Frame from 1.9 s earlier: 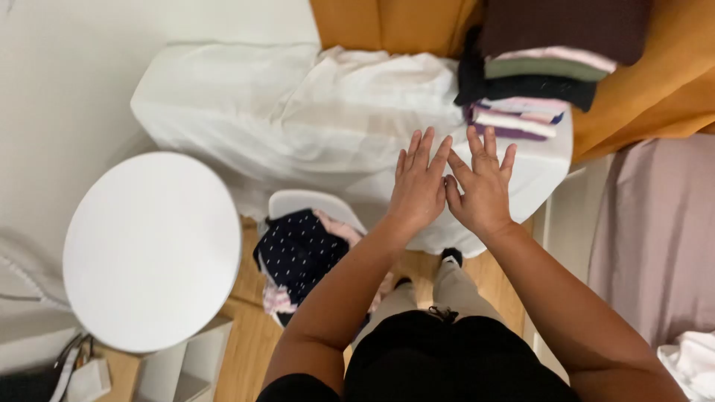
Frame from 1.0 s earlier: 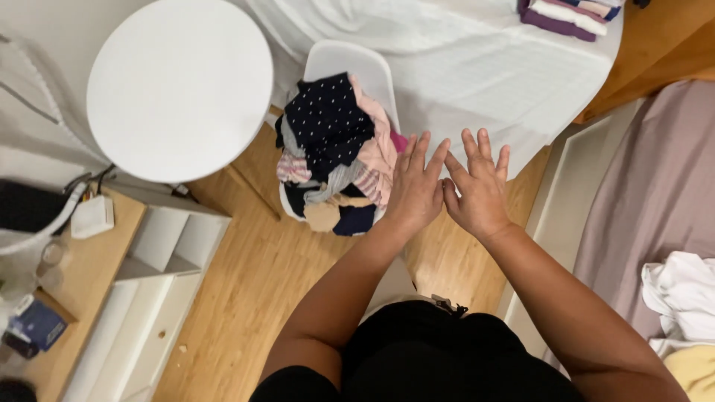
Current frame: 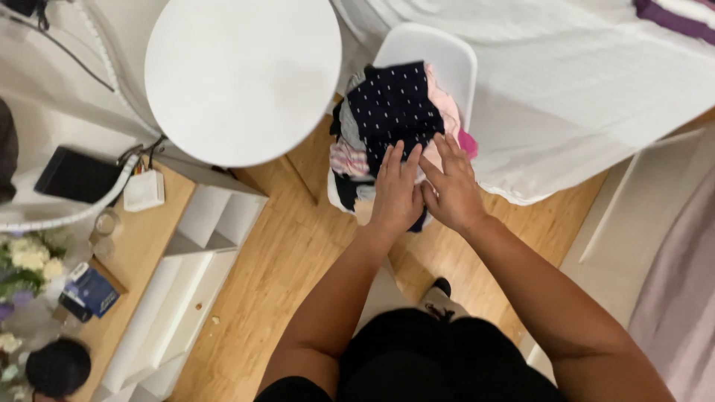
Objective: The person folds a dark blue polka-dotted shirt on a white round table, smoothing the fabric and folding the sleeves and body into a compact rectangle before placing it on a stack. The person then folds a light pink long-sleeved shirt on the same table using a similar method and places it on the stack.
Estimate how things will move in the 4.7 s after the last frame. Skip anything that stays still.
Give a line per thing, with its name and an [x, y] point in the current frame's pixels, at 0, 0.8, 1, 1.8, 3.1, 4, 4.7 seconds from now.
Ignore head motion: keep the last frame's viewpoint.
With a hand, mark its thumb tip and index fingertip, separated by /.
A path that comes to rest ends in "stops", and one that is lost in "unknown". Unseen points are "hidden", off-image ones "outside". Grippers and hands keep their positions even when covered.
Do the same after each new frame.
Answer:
dark blue polka-dotted shirt: [393, 109] [396, 112] [390, 110] [454, 49] [213, 53] [162, 27] [193, 3]
left hand: [416, 185]/[418, 146] [380, 125]/[376, 100] [390, 143]/[374, 104] outside/[442, 1] [8, 20]/[38, 6] outside outside
right hand: [427, 184]/[418, 156] [385, 119]/[391, 115] [383, 106]/[389, 108] [467, 57]/outside outside outside outside

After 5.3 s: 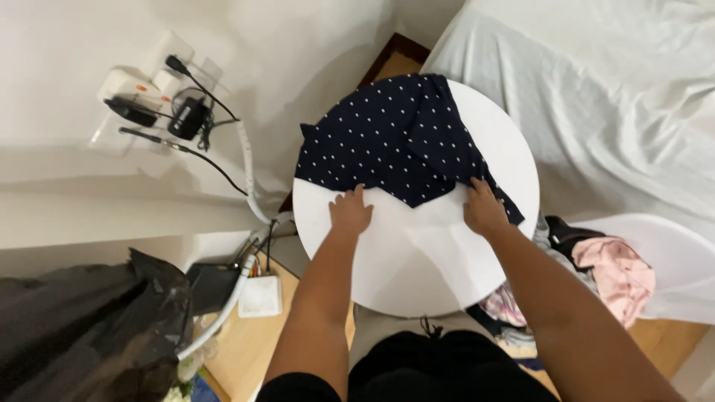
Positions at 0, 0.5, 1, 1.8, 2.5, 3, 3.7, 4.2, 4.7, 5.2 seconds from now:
dark blue polka-dotted shirt: [397, 140] [400, 146] [402, 174] [398, 185] [415, 192] [416, 193] [405, 216] [417, 227] [435, 260] [452, 270]
left hand: [370, 207]/[359, 184] [384, 233]/[383, 212] [404, 282]/[402, 282] [356, 267]/[350, 240] [379, 225]/[375, 189] [387, 234]/[379, 202] [395, 330]/[406, 313] [400, 361]/[412, 338] [445, 396]/[432, 351] outside
right hand: [467, 205]/[469, 188] [564, 169]/[606, 155] [413, 253]/[428, 229] [445, 230]/[462, 205] [448, 229]/[472, 200] [463, 233]/[491, 205] [462, 308]/[484, 310] [427, 366]/[432, 359] [476, 384]/[463, 370] outside/[485, 397]

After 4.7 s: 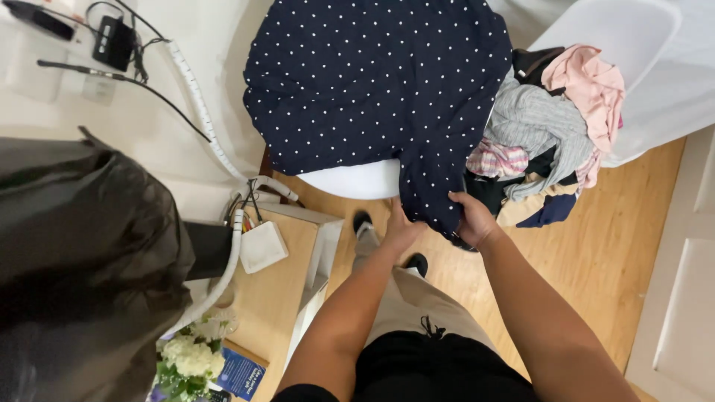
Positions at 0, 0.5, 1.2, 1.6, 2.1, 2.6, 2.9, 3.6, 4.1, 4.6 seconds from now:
dark blue polka-dotted shirt: [380, 87] [400, 95] [395, 97] [374, 59] [354, 59] [363, 70] [370, 71] [365, 66] [356, 54] [353, 69]
left hand: [426, 222]/[406, 189] [441, 274]/[441, 267] [443, 213]/[450, 215] [413, 144]/[424, 155] [389, 84]/[391, 86] [392, 148]/[385, 142] [393, 170]/[386, 164] [372, 175]/[365, 153] [364, 46]/[359, 40] outside
right hand: [450, 194]/[438, 193] [480, 218]/[466, 216] [501, 208]/[480, 205] [471, 138]/[452, 135] [428, 86]/[433, 81] [448, 140]/[456, 142] [455, 159]/[466, 157] [415, 155]/[416, 131] [411, 45]/[411, 36] [395, 19]/outside

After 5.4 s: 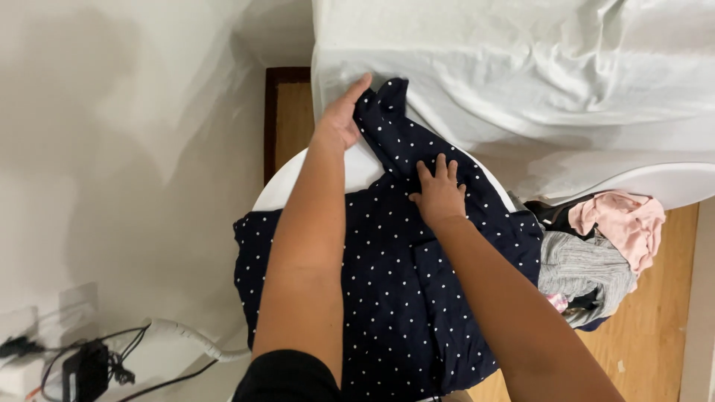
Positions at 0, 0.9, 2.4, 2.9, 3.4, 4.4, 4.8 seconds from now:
dark blue polka-dotted shirt: [385, 268] [376, 289] [379, 262] [395, 255] [415, 277] [409, 309] [414, 288]
left hand: [363, 75]/[368, 90] [421, 297]/[438, 297] [360, 262]/[328, 233] [359, 255]/[332, 221] [365, 349]/[330, 337] outside outside/[372, 399]
right hand: [413, 201]/[420, 162] [476, 229]/[443, 243] [423, 243]/[411, 216] [427, 248]/[418, 219] [502, 319]/[513, 293] [498, 336]/[507, 309] [540, 339]/[531, 325]

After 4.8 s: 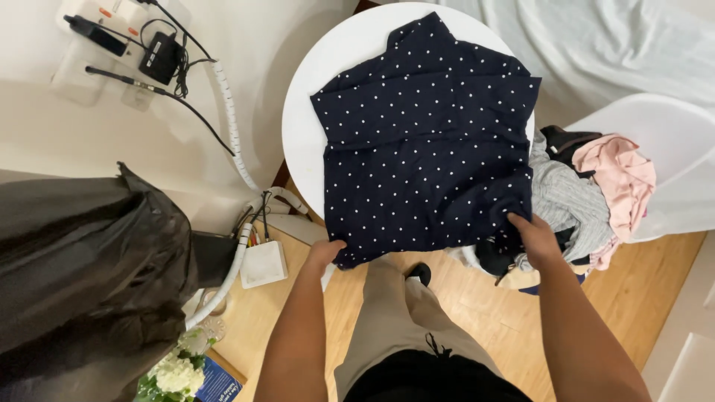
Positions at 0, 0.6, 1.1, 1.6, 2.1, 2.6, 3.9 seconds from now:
dark blue polka-dotted shirt: [425, 145] [432, 142] [433, 87] [430, 76] [431, 71] [432, 77] [413, 84]
left hand: [345, 243]/[341, 246] [345, 213]/[356, 203] [303, 89]/[322, 77] [388, 104]/[385, 100] [409, 102]/[411, 96] [409, 84]/[415, 63] [393, 186]/[402, 154]
right hand: [510, 217]/[506, 212] [533, 220]/[522, 215] [577, 83]/[558, 70] [447, 98]/[459, 75] [442, 81]/[442, 64] [428, 70]/[431, 65] [467, 139]/[476, 110]

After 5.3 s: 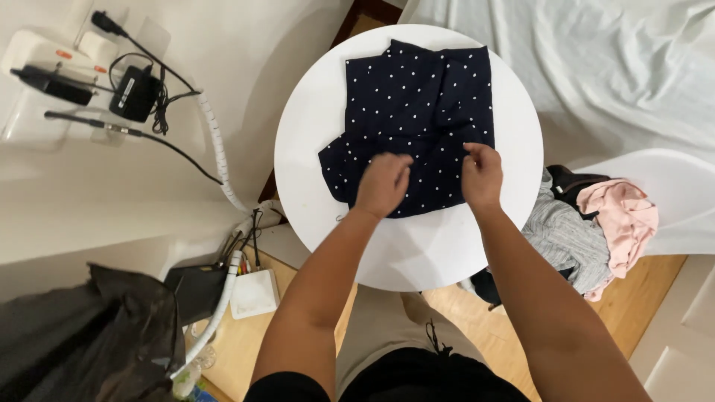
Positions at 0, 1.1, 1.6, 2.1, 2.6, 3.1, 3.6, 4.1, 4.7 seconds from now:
dark blue polka-dotted shirt: [413, 132] [408, 150] [411, 183] [411, 172] [397, 179] [420, 191] [432, 190] [424, 191] [425, 178]
left hand: [402, 171]/[406, 160] [405, 175]/[396, 175] [393, 137]/[394, 95] [387, 120]/[386, 107] [401, 197]/[406, 186] [405, 218]/[411, 203] [430, 227]/[437, 210] [392, 244]/[413, 220] [417, 240]/[428, 229]
right hand: [469, 158]/[469, 146] [440, 177]/[437, 172] [429, 122]/[413, 93] [443, 114]/[439, 98] [459, 164]/[444, 152] [463, 237]/[467, 223] [449, 236]/[442, 218] [467, 240]/[452, 219] [446, 267]/[444, 222]

